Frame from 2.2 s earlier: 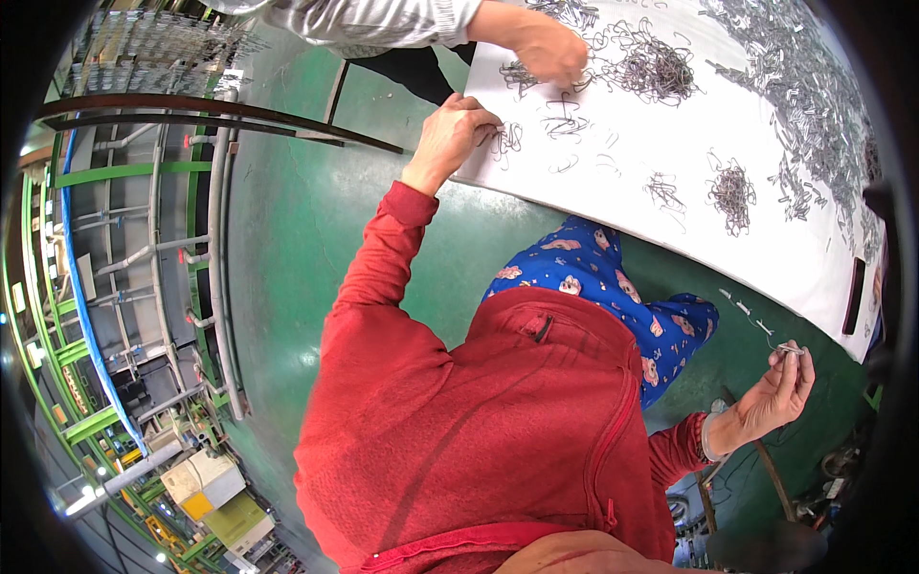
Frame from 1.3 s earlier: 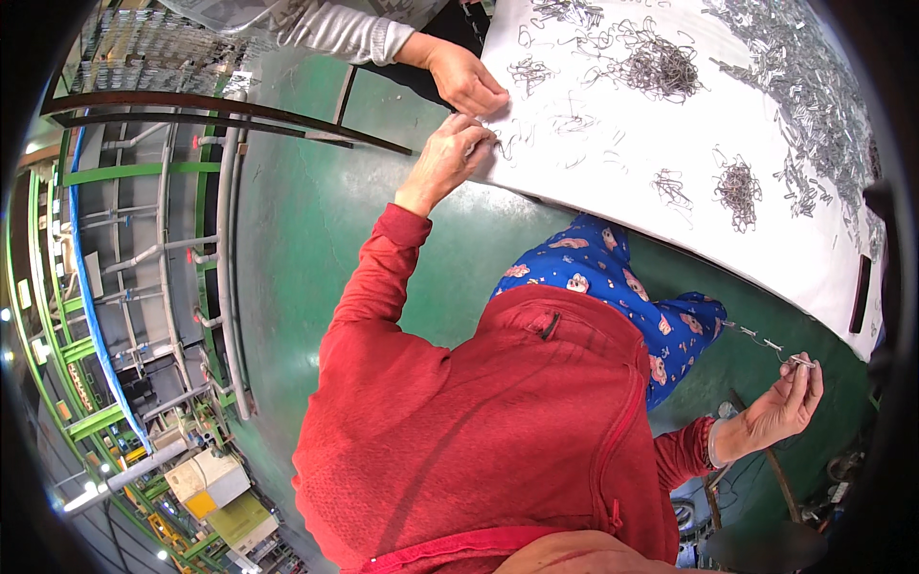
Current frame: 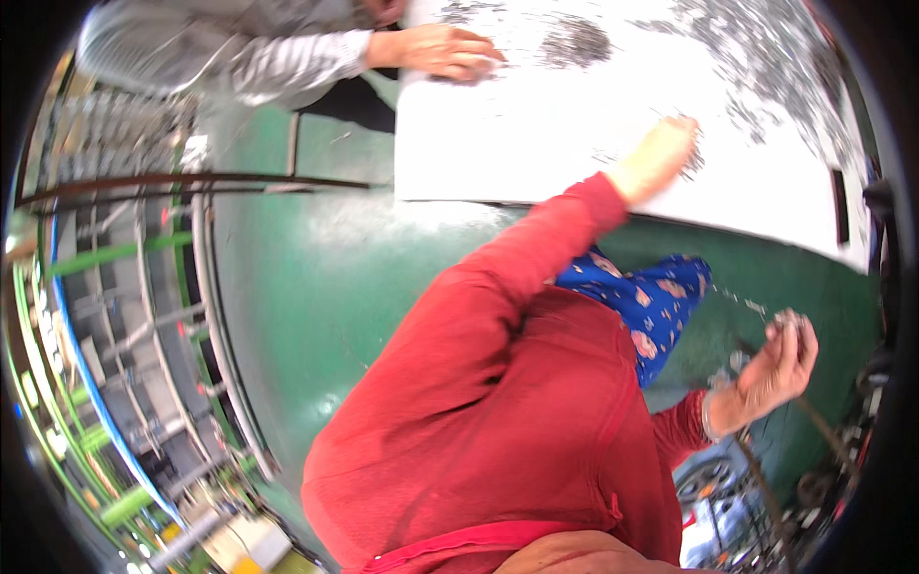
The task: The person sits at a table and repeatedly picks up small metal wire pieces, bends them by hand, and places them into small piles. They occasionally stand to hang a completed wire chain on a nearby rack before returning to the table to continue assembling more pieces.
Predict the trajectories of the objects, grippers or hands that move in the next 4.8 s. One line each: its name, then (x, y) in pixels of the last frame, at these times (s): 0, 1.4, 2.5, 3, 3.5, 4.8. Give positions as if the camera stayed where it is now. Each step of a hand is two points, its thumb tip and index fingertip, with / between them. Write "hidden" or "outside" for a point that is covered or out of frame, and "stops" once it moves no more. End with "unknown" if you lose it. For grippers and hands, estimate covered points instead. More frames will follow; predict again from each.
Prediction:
chain of metal hooks and clips: (754, 306) (755, 303) (777, 310) (762, 320) (752, 309) (758, 321)
left hand: (679, 146)/(692, 126) (542, 161)/(542, 143) (426, 168)/(416, 167) (441, 148)/(431, 149) (422, 129)/(419, 126) (489, 111)/(486, 96)
right hand: (789, 326)/(801, 315) (800, 336)/(810, 324) (808, 334)/(817, 320) (809, 341)/(817, 328) (809, 342)/(818, 330) (799, 354)/(812, 346)

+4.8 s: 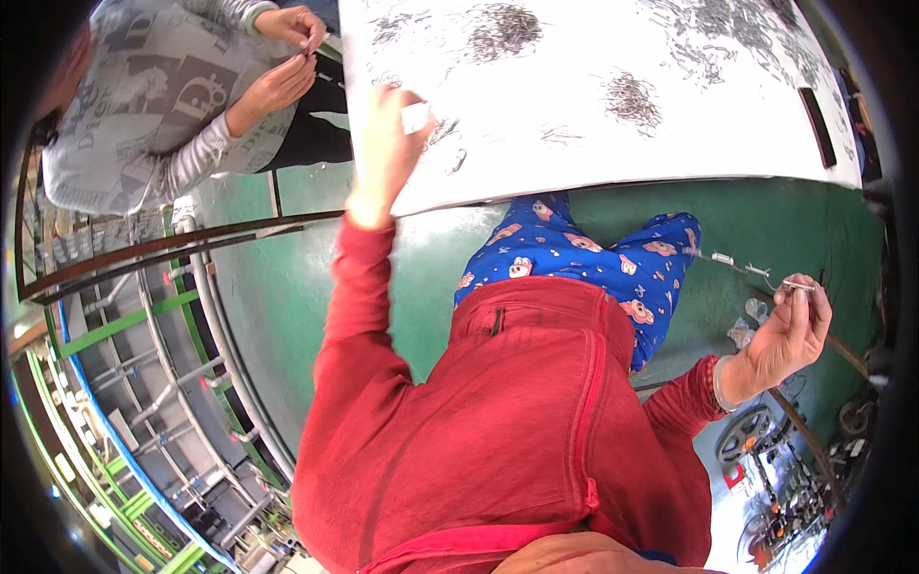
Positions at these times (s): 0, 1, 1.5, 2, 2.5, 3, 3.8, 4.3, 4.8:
chain of metal hooks and clips: (750, 268) (758, 258) (749, 264) (764, 255) (772, 250) (765, 278) (777, 262) (764, 284) (750, 260)
left hand: (429, 120)/(421, 108) (381, 124)/(379, 117) (379, 109)/(401, 87) (367, 93)/(390, 74) (377, 78)/(370, 78) (361, 80)/(357, 85) (371, 75)/(367, 72) (471, 92)/(481, 84) (496, 110)/(505, 101)
right hand: (800, 295)/(813, 283) (805, 280)/(811, 267) (803, 284)/(813, 270) (810, 290)/(819, 274) (812, 281)/(820, 266) (809, 290)/(818, 274) (817, 284)/(825, 268) (812, 300)/(823, 287) (810, 290)/(820, 275)

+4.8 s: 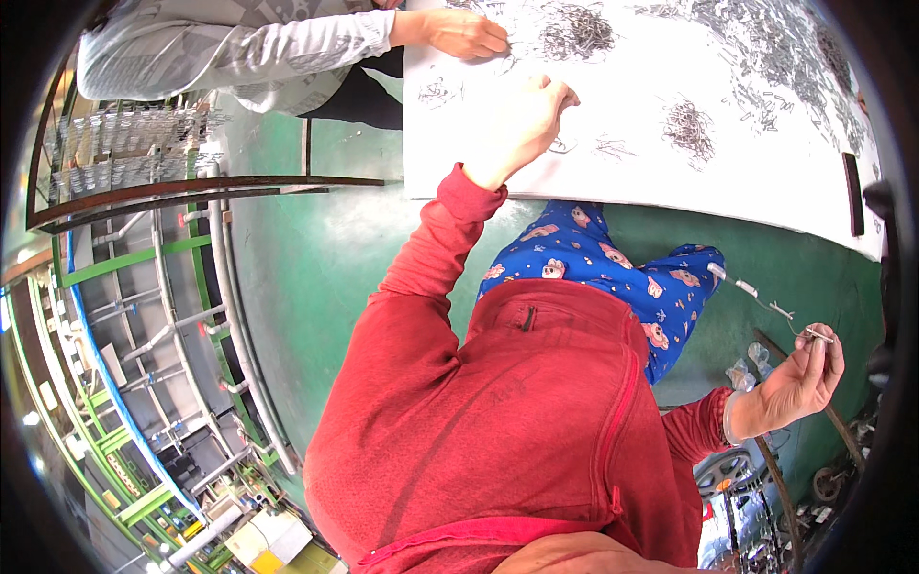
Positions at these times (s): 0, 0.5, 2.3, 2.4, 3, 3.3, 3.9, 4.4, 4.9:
chain of metal hooks and clips: (773, 306) (787, 287) (788, 306) (789, 304) (784, 303) (790, 315) (781, 304) (787, 290) (758, 271)
small wire hook: hidden hidden hidden hidden hidden hidden (419, 73) (792, 289) (763, 266)
left hand: (560, 109)/(570, 102) (598, 392)/(609, 362) (448, 149)/(461, 131) (443, 148)/(457, 130) (445, 113)/(440, 98) (414, 87)/(413, 80) (422, 71)/(421, 67) (782, 306)/(782, 295) (752, 264)/(760, 258)
right hand: (820, 346)/(831, 335) (829, 342)/(841, 324) (831, 341)/(841, 326) (831, 341)/(841, 325) (831, 340)/(841, 325) (827, 352)/(838, 338) (815, 334)/(828, 322) (774, 280)/(777, 267) (753, 272)/(763, 263)

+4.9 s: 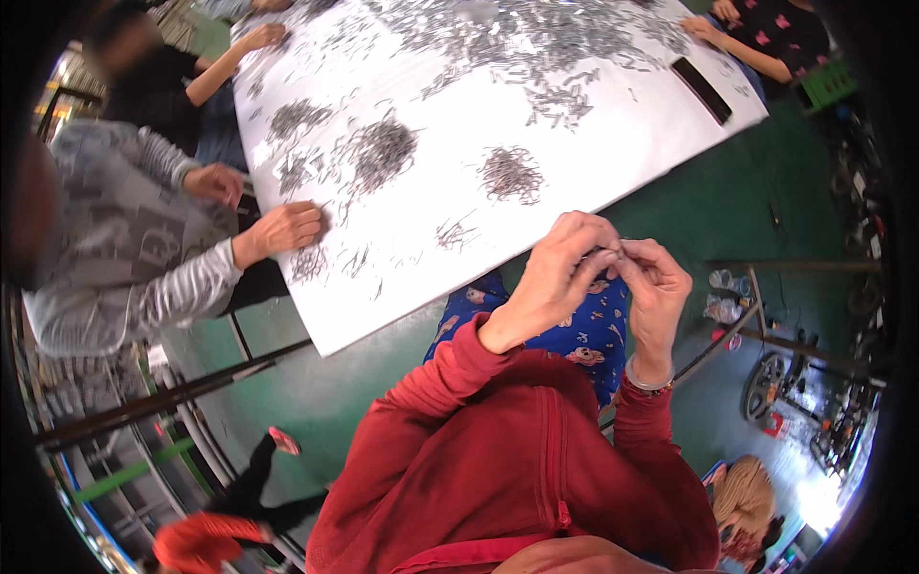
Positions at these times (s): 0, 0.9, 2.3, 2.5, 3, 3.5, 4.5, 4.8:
chain of metal hooks and clips: (617, 255) (608, 241) (617, 229) (616, 233) (596, 241) (622, 240) (632, 244) (636, 246)
small flat metal clip: hidden (575, 107) (632, 209) (635, 214) (634, 223) hidden hidden hidden
left hand: (607, 256)/(610, 245) (596, 249)/(603, 243) (607, 245)/(604, 237) (603, 244)/(599, 237) (318, 262)/(317, 238) (307, 232)/(302, 220) (276, 224)/(264, 217) (295, 220)/(286, 214)
right hand: (617, 258)/(620, 245) (590, 111)/(571, 102) (634, 220)/(639, 196) (643, 221)/(649, 201) (641, 227)/(646, 207) (666, 231)/(671, 213) (683, 239)/(692, 220) (689, 240)/(696, 222)

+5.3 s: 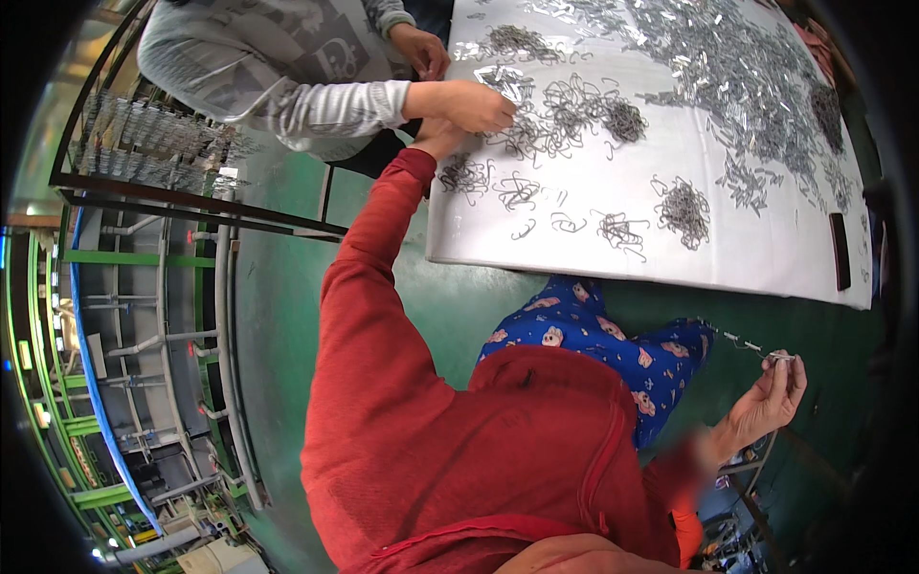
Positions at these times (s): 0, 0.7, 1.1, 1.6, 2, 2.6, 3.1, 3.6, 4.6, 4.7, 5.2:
chain of metal hooks and clips: (745, 343) (748, 343) (747, 350) (727, 328) (737, 322) (725, 316) (726, 317) (738, 308) (721, 322) (722, 323) (729, 323)
small wire hook: hidden (477, 128) (488, 122) (739, 303) (742, 317) (729, 315) (740, 313) hidden hidden hidden hidden
small flat metal clip: hidden hidden hidden hidden hidden hidden (756, 223) (753, 300) (753, 325) (758, 326) (765, 332)
left hand: (468, 112)/(463, 94) (478, 135)/(473, 132) (492, 123)/(490, 120) (724, 301)/(728, 297) (732, 321)/(737, 313) (715, 315)/(720, 313) (724, 318)/(728, 311) (730, 315)/(731, 303) (532, 140)/(525, 139) (511, 124)/(509, 122) (445, 177)/(446, 176)
right hand: (782, 365)/(794, 356) (788, 370)/(801, 362) (779, 368)/(792, 358) (740, 333)/(750, 323) (738, 328)/(748, 320) (767, 230)/(766, 221) (758, 224)/(757, 219) (754, 308)/(766, 294) (754, 331)/(765, 322) (762, 333)/(772, 322) (768, 340)/(778, 330)

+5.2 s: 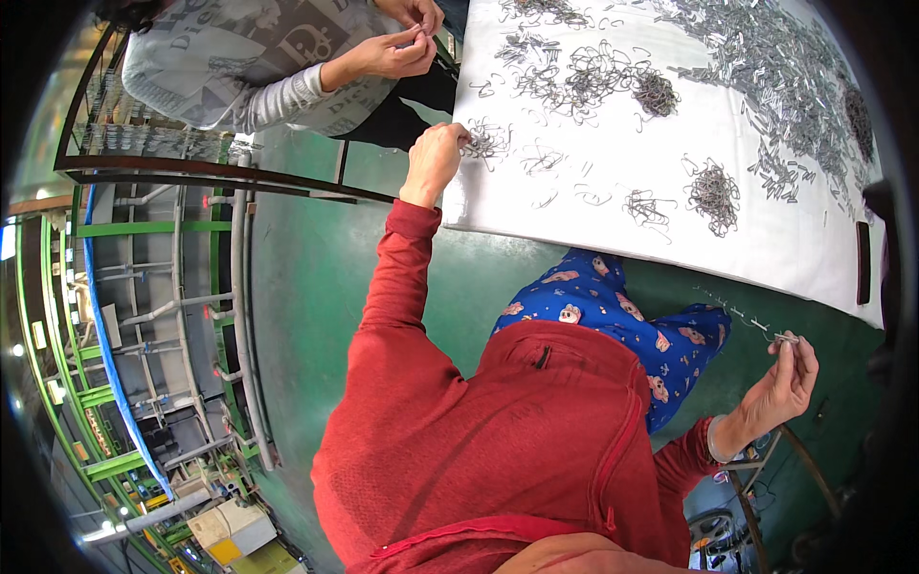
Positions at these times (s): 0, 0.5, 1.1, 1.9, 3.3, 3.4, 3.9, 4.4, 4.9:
chain of metal hooks and clips: (751, 321) (755, 325) (748, 326) (760, 326) (759, 307) (764, 301) (741, 307) (711, 297) (725, 318)
small wire hook: hidden hidden (605, 115) (765, 321) (767, 305) hidden hidden hidden hidden
small flat metal clip: hidden hidden hidden hidden (770, 279) (774, 298) (756, 304) (740, 309) (748, 326)
left hand: (462, 140)/(464, 140) (517, 115)/(520, 105) (607, 106)/(607, 100) (753, 324)/(764, 317) (750, 311)/(758, 302) (754, 310)/(760, 298) (731, 305)/(737, 298) (668, 189)/(664, 174) (654, 169)/(649, 165)
right hand: (787, 347)/(798, 338) (789, 350)/(800, 341) (772, 335)/(784, 327) (755, 333)/(766, 326) (772, 285)/(785, 266) (770, 304)/(784, 289) (754, 308)/(771, 301) (736, 313)/(752, 307) (746, 333)/(761, 327)

